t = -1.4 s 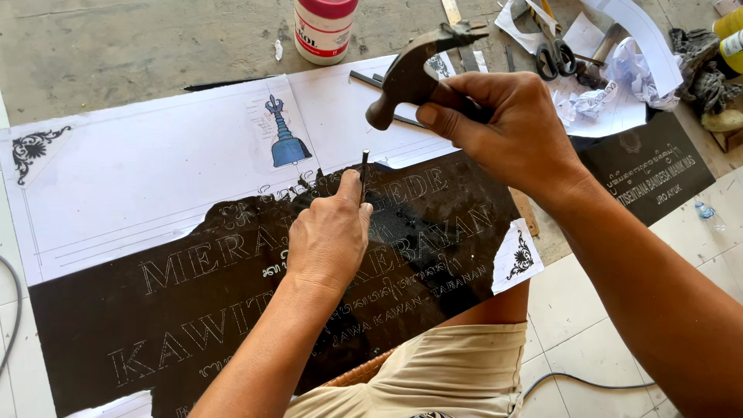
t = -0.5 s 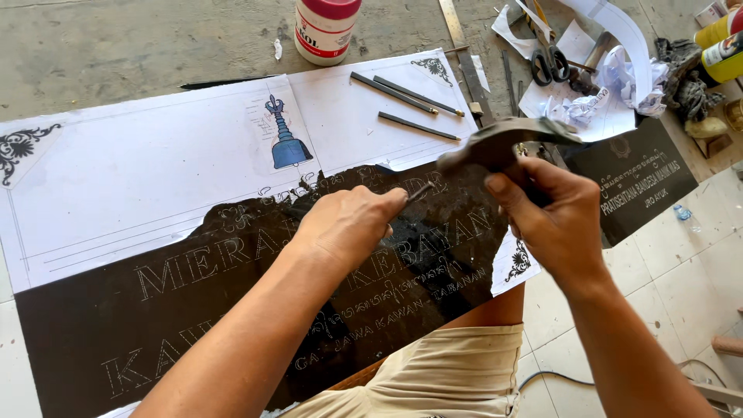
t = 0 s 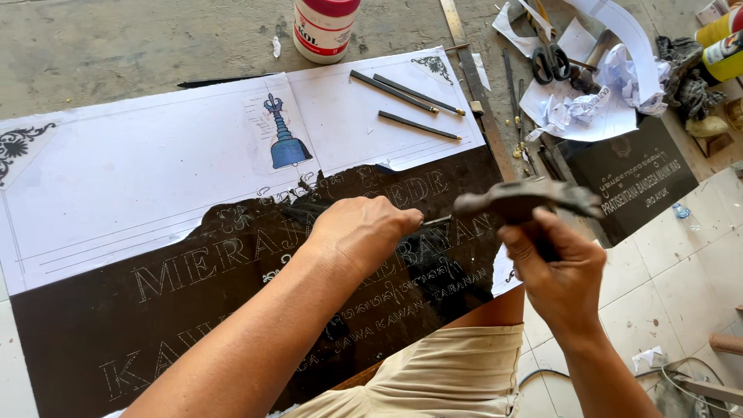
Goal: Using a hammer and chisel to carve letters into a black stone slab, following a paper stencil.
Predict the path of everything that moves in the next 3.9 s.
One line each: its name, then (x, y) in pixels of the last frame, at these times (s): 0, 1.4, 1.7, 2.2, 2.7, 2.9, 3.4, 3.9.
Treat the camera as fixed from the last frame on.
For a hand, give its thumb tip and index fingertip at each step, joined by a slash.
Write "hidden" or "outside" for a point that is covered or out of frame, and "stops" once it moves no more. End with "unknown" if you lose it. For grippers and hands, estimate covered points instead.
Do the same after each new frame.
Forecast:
claw hammer: (522, 211) (455, 218) (416, 197) (407, 146) (364, 105) (351, 116) (386, 111) (431, 113)
thin metal chisel: (430, 223) (318, 234) (329, 200) (331, 205) (325, 200) (331, 195) (353, 188) (373, 189)
left hand: (381, 234)/(401, 237) (347, 238)/(331, 237) (356, 230)/(344, 203) (356, 215)/(340, 216) (355, 212)/(343, 215) (360, 212)/(346, 208) (373, 212)/(357, 210) (380, 219)/(363, 210)
right hand: (505, 231)/(507, 223) (444, 252)/(445, 232) (414, 231)/(412, 208) (403, 176)/(398, 145) (365, 129)/(376, 118) (353, 137)/(380, 138) (390, 134)/(394, 132) (427, 140)/(439, 154)

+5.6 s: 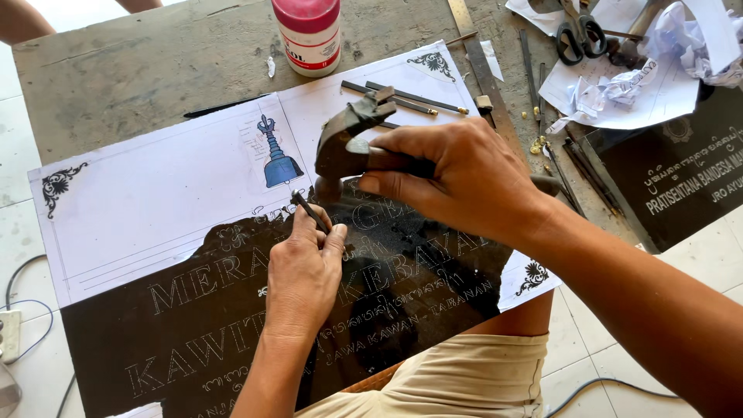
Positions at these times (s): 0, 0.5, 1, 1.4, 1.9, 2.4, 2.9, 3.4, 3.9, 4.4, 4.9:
claw hammer: (365, 156) (338, 130) (319, 131) (288, 151) (263, 168) (306, 152) (255, 185) (235, 227) (319, 224) (486, 211) (532, 190)
thin metal chisel: (313, 216) (319, 208) (322, 209) (313, 218) (308, 233) (317, 222) (314, 233) (310, 248) (273, 260) (273, 214) (273, 170)
left hand: (341, 228)/(329, 230) (343, 225)/(333, 226) (345, 226)/(326, 209) (340, 229)/(328, 228) (332, 232)/(323, 243) (345, 238)/(330, 239) (344, 243)/(328, 246) (340, 248)/(324, 248) (291, 261)/(292, 242) (244, 235)/(239, 224) (269, 189)/(286, 164)
right hand: (364, 182)/(366, 165) (348, 152)/(360, 143) (325, 149)/(339, 136) (302, 168)/(321, 162) (277, 189)/(313, 178) (314, 175)/(324, 156) (263, 202)/(274, 177) (246, 245)/(268, 209) (324, 253)/(331, 218) (477, 238)/(465, 223) (524, 216)/(512, 209)

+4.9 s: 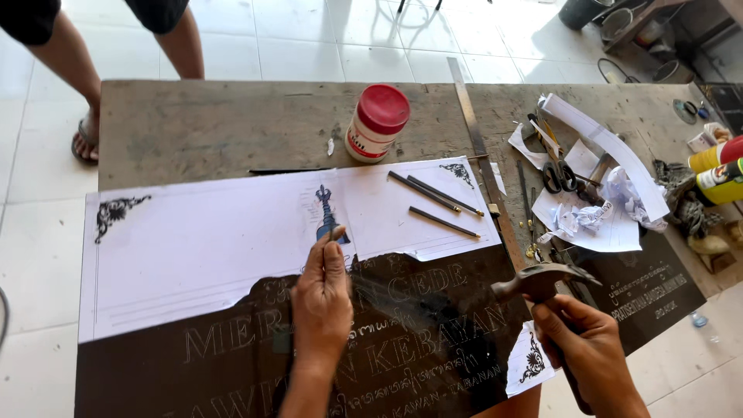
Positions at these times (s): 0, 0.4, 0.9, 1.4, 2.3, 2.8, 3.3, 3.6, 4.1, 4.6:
claw hammer: (543, 290) (513, 294) (474, 240) (412, 211) (486, 223) (539, 264) (532, 282) (537, 284) (502, 243) (505, 238)
thin metal chisel: (337, 236) (377, 268) (390, 278) (390, 279) (417, 282) (459, 290) (459, 299) (427, 260) (414, 266) (428, 276)
left hand: (334, 252)/(345, 232) (392, 302)/(379, 286) (397, 302)/(391, 297) (398, 303)/(384, 299) (406, 307)/(402, 303) (405, 305)/(433, 315) (414, 309)/(443, 317) (396, 291)/(409, 283) (402, 301)/(402, 274) (407, 307)/(412, 288)
right hand: (537, 310)/(524, 303) (508, 314)/(505, 316) (469, 267)/(469, 251) (409, 239)/(409, 221) (484, 252)/(484, 243) (530, 285)/(530, 280) (524, 307)/(521, 294) (526, 305)/(527, 314) (496, 264)/(497, 258) (498, 255)/(498, 259)

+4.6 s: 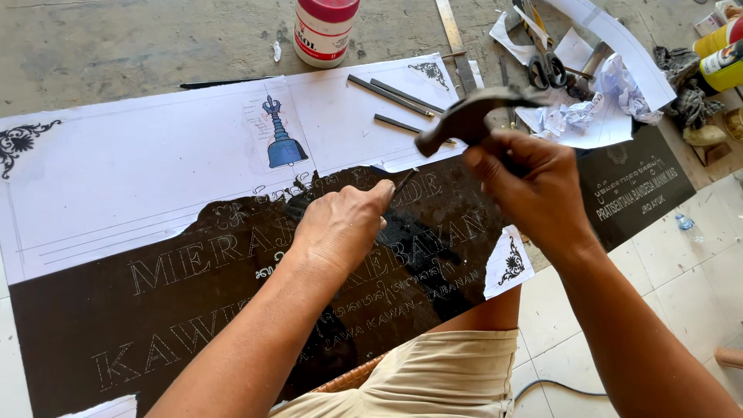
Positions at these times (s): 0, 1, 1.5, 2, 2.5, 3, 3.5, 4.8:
claw hammer: (476, 130) (515, 217) (508, 218) (405, 180) (348, 153) (346, 97) (366, 88) (405, 101)
thin metal chisel: (398, 188) (421, 214) (222, 205) (316, 218) (326, 221) (323, 194) (335, 187) (353, 183)
left hand: (377, 223)/(381, 203) (376, 215)/(398, 223) (253, 215)/(267, 206) (347, 221)/(334, 223) (342, 216)/(328, 221) (350, 210)/(339, 212) (358, 209)/(346, 210) (366, 209)/(358, 208)
right hand: (468, 151)/(470, 157) (499, 235)/(500, 237) (498, 241)/(492, 227) (409, 203)/(399, 174) (350, 170)/(362, 155) (352, 119)/(363, 116) (365, 113)/(379, 115) (401, 121)/(416, 132)

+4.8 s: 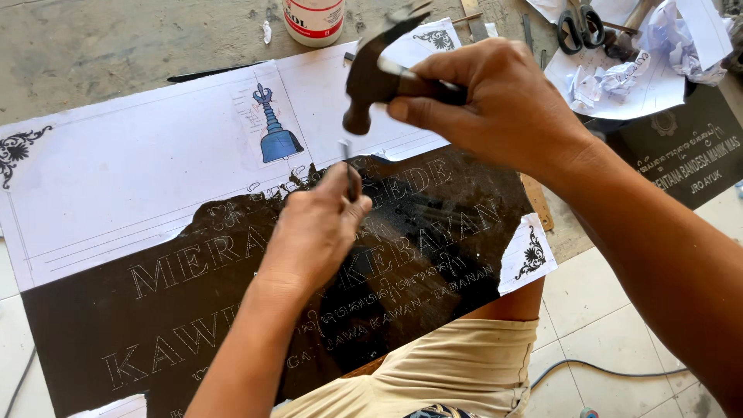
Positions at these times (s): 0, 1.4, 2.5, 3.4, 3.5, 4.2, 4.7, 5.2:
claw hammer: (397, 84) (336, 112) (374, 92) (372, 92) (380, 71) (376, 77) (441, 99) (462, 164)
thin metal chisel: (349, 174) (342, 193) (354, 181) (347, 175) (347, 174) (352, 173) hidden hidden
left hand: (364, 203)/(357, 202) (361, 216)/(352, 209) (373, 214)/(361, 211) (364, 204)/(348, 206) (364, 204)/(348, 204) (367, 205)/(348, 208) (288, 234)/(288, 190) (290, 273)/(286, 229)
right hand: (392, 108)/(412, 119) (334, 135)/(344, 118) (368, 114)/(397, 124) (376, 113)/(387, 107) (377, 100)/(403, 112) (375, 106)/(411, 116) (434, 126)/(431, 123) (447, 169)/(435, 164)

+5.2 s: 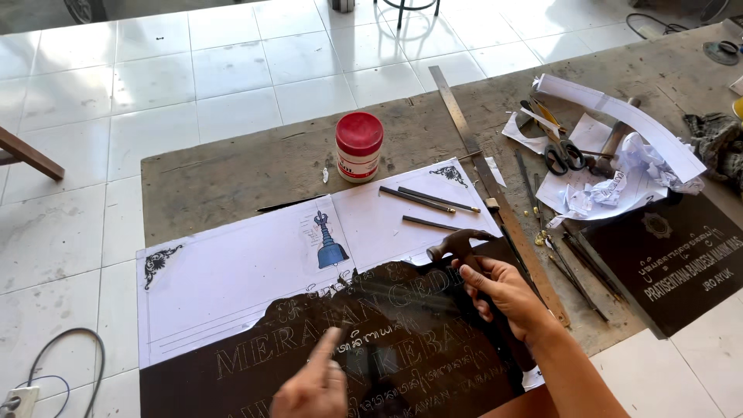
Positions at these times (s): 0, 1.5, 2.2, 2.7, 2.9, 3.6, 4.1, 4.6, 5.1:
claw hammer: (474, 267) (385, 255) (383, 230) (404, 228) (420, 234) (480, 248) (524, 292) (538, 334) (544, 321)
thin metal chisel: hidden (355, 305) (366, 281) (381, 282) (390, 286) (423, 288) (449, 303) (457, 324) (377, 255)
left hand: (332, 363)/(330, 323) (379, 305)/(366, 311) (389, 302)/(377, 304) (393, 303)/(379, 303) (398, 309)/(381, 301) (409, 317)/(406, 309) (411, 312)/(428, 311) (394, 324)/(424, 331) (393, 290)/(380, 269)
right hand: (461, 272)/(452, 266) (387, 272)/(387, 255) (384, 246)/(386, 238) (408, 246)/(405, 234) (420, 252)/(423, 251) (475, 268)/(479, 262) (514, 308)/(513, 308) (521, 351)/(527, 344) (532, 338)/(534, 351)

